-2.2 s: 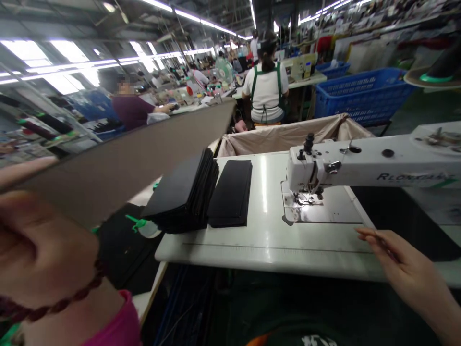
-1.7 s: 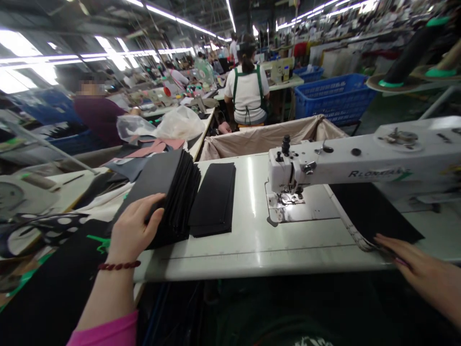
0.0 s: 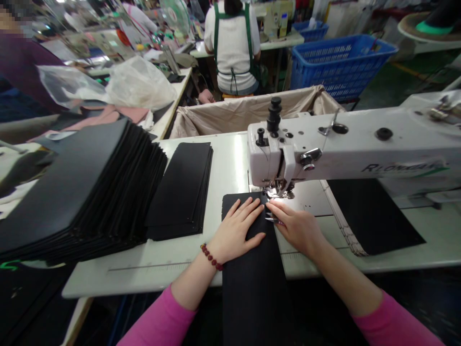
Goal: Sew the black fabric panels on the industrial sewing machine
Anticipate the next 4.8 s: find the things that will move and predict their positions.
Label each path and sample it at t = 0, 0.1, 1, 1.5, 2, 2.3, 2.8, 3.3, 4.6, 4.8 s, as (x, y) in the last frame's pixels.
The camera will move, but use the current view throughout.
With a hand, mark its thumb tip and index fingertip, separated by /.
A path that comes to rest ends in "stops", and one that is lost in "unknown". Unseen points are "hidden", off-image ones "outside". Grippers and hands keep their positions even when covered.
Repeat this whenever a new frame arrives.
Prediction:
black fabric panel with beige backing: (252, 274) (252, 273) (251, 268) (250, 244) (248, 223) (248, 210) (245, 193) (241, 179) (239, 164) (239, 164)
left hand: (263, 234)/(267, 208) (263, 234)/(267, 208) (262, 232)/(267, 208) (258, 228)/(264, 209) (257, 227)/(262, 208) (257, 227)/(262, 209) (256, 226)/(262, 208) (256, 224)/(260, 206) (253, 215)/(253, 193) (253, 216)/(252, 193)

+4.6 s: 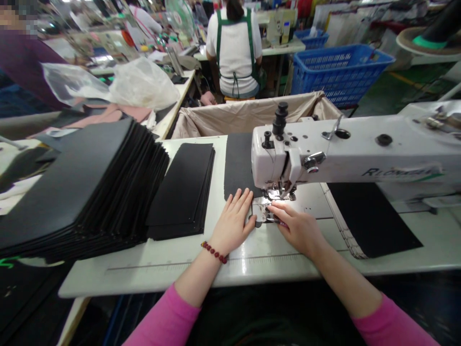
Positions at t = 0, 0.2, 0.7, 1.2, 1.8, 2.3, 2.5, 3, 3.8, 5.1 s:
black fabric panel with beige backing: (242, 165) (242, 165) (242, 195) (229, 263) (261, 259) (260, 265) (262, 258) (263, 247) (266, 248) (258, 255)
small metal thread snips: (275, 218) (277, 218) (282, 219) (280, 240) (377, 340) (379, 301) (378, 303) (363, 294) (352, 284) (339, 275)
left hand: (255, 216)/(255, 194) (255, 217)/(254, 194) (264, 249)/(256, 216) (185, 306)/(199, 291) (154, 298)/(177, 291) (316, 299)/(330, 272) (325, 281)/(337, 262) (322, 287)/(330, 266) (333, 270)/(333, 272) (194, 298)/(210, 285)
right hand: (282, 222)/(269, 208) (282, 222)/(269, 207) (283, 222)/(274, 208) (281, 246)/(263, 232) (356, 304)/(345, 295) (368, 296)/(358, 285) (364, 297)/(360, 291) (354, 291)/(337, 287) (349, 285)/(349, 287) (341, 277)/(324, 266)

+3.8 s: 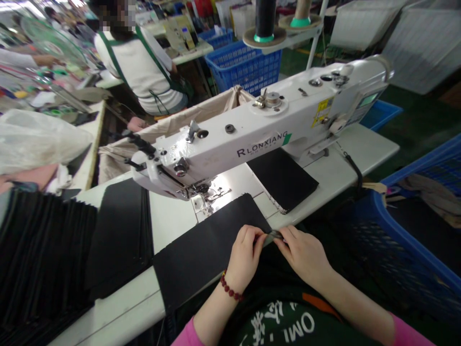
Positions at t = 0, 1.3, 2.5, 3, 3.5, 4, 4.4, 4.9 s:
black fabric panel with beige backing: (210, 248) (209, 255) outside outside stops
black fabric panel with beige backing: (282, 179) (282, 179) (282, 179) (278, 181) (209, 291) (194, 292) (207, 275) (209, 273)
small metal thread snips: (281, 238) (266, 238) (291, 214) (297, 216) (219, 271) (212, 217) (216, 217) (216, 219)
left hand: (262, 236)/(263, 238) (144, 331)/(157, 311) outside outside (231, 260)/(231, 235) (199, 252)/(198, 230) (208, 238)/(203, 214) unknown
right hand: (278, 241)/(282, 241) (267, 238)/(255, 237) (284, 220)/(278, 198) (299, 221)/(283, 211) (208, 284)/(202, 274) (217, 218)/(203, 210) (221, 216)/(210, 207) (220, 217)/(209, 207)

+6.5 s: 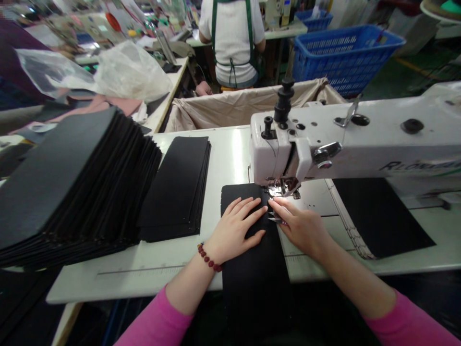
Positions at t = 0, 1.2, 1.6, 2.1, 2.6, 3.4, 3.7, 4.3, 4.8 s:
black fabric panel with beige backing: (254, 258) (249, 206) (246, 191) (242, 177) (238, 163) stops
left hand: (262, 231)/(269, 209) (257, 226)/(267, 211) (255, 223)/(267, 210) (255, 222)/(265, 208) (260, 216)/(262, 196) (260, 215)/(260, 193) (260, 214)/(261, 192) (260, 213)/(261, 193) (259, 214)/(256, 188)

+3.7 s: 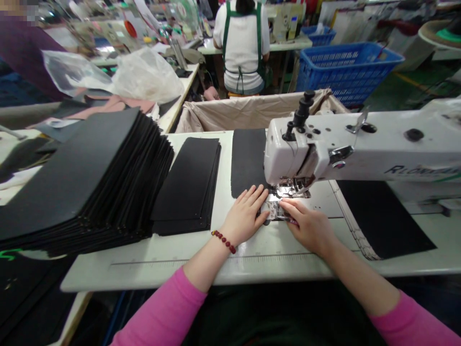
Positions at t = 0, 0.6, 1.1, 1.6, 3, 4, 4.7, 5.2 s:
black fabric panel with beige backing: (250, 162) (249, 162) (249, 162) (246, 211) (251, 258) (249, 254) (263, 321) (158, 231)
small metal thread snips: (287, 217) (287, 217) (287, 217) (291, 217) (345, 278) (333, 278) (387, 275) (418, 270)
left hand: (269, 212)/(270, 192) (268, 212)/(270, 192) (268, 212)/(266, 188) (273, 279)/(273, 236) (324, 277)/(332, 269) (244, 306)/(258, 281) (163, 296)/(167, 289) unknown
right hand: (291, 220)/(280, 203) (291, 219)/(281, 203) (292, 219)/(280, 204) (293, 219)/(283, 205) (347, 287)/(349, 291) (326, 284)/(322, 259) (369, 287)/(354, 274) (391, 271)/(373, 246)

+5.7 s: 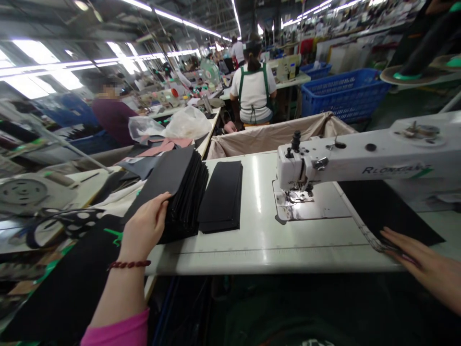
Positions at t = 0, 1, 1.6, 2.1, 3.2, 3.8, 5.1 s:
black fabric panel with beige backing: (389, 213) (286, 273) (285, 261) (285, 257) (283, 250) (278, 228) (271, 190)
small metal thread snips: (400, 253) (299, 219) (299, 215) stops
left hand: (168, 206)/(171, 195) (293, 258)/(299, 237) (287, 227)/(290, 209) (289, 224)/(291, 207) (286, 219)/(290, 207) (283, 220)/(291, 210) unknown
right hand: (393, 257)/(385, 232) (298, 225)/(289, 214) (302, 217)/(292, 205) stops

